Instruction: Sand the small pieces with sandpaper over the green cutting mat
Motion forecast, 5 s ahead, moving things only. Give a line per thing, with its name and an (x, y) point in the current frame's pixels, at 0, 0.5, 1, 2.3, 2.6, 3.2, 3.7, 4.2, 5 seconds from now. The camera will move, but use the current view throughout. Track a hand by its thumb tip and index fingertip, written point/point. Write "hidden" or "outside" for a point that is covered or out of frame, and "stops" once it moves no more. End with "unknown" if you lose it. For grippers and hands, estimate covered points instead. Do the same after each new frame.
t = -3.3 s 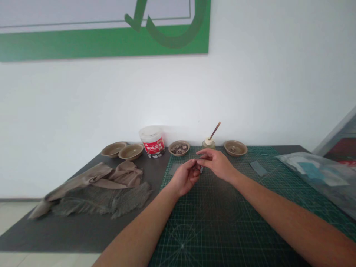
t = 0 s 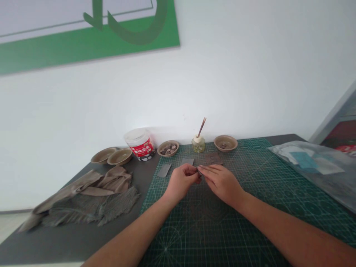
right hand: (205, 177)/(195, 170) (205, 177)/(196, 169) (205, 176)/(194, 167) (209, 171)/(200, 161) (204, 178)/(193, 169) (207, 175)/(196, 165) (205, 176)/(194, 164) (206, 175)/(197, 165) (206, 178)/(194, 168)

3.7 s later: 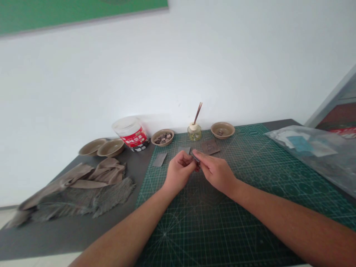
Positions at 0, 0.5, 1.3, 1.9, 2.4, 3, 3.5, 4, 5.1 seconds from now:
gray sandpaper with pale backing: (196, 158) (196, 157) (193, 158) (209, 159) (208, 156) (203, 161) (202, 163) (202, 165) (199, 169)
left hand: (198, 163)/(191, 166) (198, 161)/(191, 164) (197, 163)/(192, 167) (198, 163)/(191, 162) (200, 165)/(199, 159) (201, 167)/(201, 164) (200, 169)/(200, 167) (201, 170)/(199, 168) (201, 176)/(199, 172)
right hand: (202, 164)/(190, 152) (203, 163)/(194, 153) (203, 166)/(190, 156) (207, 156)/(209, 156) (205, 157)/(204, 155) (202, 165)/(199, 164) (202, 167)/(199, 168) (202, 168)/(197, 167) (201, 172)/(196, 170)

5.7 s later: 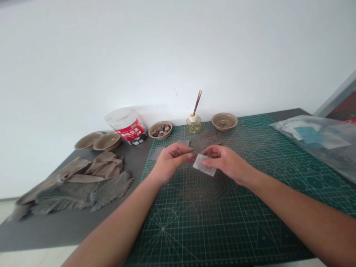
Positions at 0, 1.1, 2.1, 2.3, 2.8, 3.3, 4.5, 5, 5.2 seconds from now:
small dark piece: (193, 154) (206, 172) stops
gray sandpaper with pale backing: (205, 165) (203, 174) (204, 173) stops
left hand: (192, 156)/(191, 151) (203, 179)/(206, 171) (201, 177)/(203, 169) (201, 177)/(202, 170) (200, 176)/(203, 170) (200, 175)/(200, 170) (200, 176)/(203, 171) (194, 160)/(199, 148) (190, 154)/(194, 147)
right hand: (202, 161)/(200, 156) (209, 177)/(208, 177) (210, 178)/(212, 181) (209, 177)/(211, 180) (209, 177)/(211, 179) (208, 175)/(210, 176) (222, 138)/(223, 132) (210, 151)/(206, 143) (211, 149)/(208, 142)

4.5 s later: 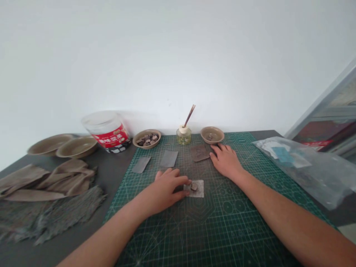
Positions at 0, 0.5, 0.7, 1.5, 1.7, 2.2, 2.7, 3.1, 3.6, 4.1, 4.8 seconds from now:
small dark piece: (194, 187) (194, 187) (194, 187) (194, 187) (193, 186) (195, 188) (202, 184) (199, 187) (202, 186) (202, 175) (187, 172)
left hand: (188, 193)/(191, 187) (182, 175)/(188, 162) (179, 168)/(182, 161) (188, 189)/(191, 180) (188, 191)/(191, 184) (189, 192)/(191, 186) (189, 195)/(191, 185) (189, 194)/(191, 185) (189, 194)/(191, 185) (193, 198)/(192, 182) (187, 178)/(188, 174)
right hand: (211, 153)/(212, 146) (199, 166)/(196, 156) (200, 163)/(197, 156) (197, 181)/(192, 172) (195, 192)/(192, 187) (199, 194)/(198, 197) (203, 192)/(202, 193) (201, 192)/(201, 194) (201, 193)/(201, 195) (204, 181)/(202, 177) (191, 197)/(191, 177)

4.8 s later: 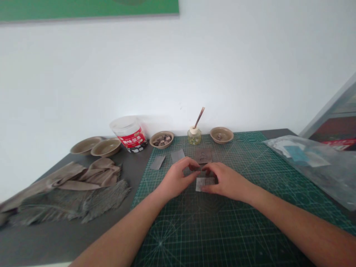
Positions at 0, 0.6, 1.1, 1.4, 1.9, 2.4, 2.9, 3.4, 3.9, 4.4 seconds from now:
small dark piece: (199, 169) (195, 169) (197, 169) (197, 166) (201, 172) (201, 176) stops
gray sandpaper with pale backing: (205, 184) (211, 175) (215, 174) (214, 179) (212, 169) (211, 174) (207, 175) stops
left hand: (199, 174)/(200, 171) (196, 172)/(197, 167) (197, 173)/(197, 170) (197, 171)/(198, 167) (202, 177)/(201, 172) (204, 184)/(201, 174) (205, 185)/(198, 176) (204, 182)/(203, 175) stops
right hand: (203, 191)/(203, 174) (210, 183)/(213, 181) (211, 178)/(212, 177) (209, 181)/(208, 182) (210, 172)/(207, 172) (208, 177)/(210, 175) (204, 179)/(205, 177) (205, 179)/(200, 177) stops

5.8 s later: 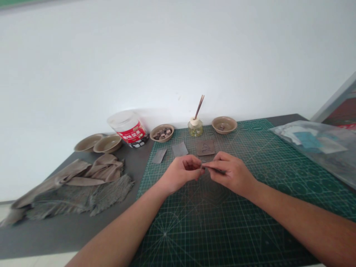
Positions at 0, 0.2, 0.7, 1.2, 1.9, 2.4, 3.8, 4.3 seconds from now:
gray sandpaper with pale backing: (209, 168) (209, 168) (209, 172) (213, 160) (202, 164) stops
left hand: (206, 173)/(202, 170) (206, 174)/(202, 171) (206, 176)/(204, 171) (202, 171)/(201, 162) (202, 169)/(200, 167) (200, 169)/(199, 169) stops
right hand: (210, 172)/(201, 166) (209, 172)/(201, 167) (210, 174)/(202, 170) (213, 164)/(207, 160) (207, 170)/(199, 162) (206, 170)/(199, 161) (207, 171)/(199, 163) (208, 168)/(201, 161)

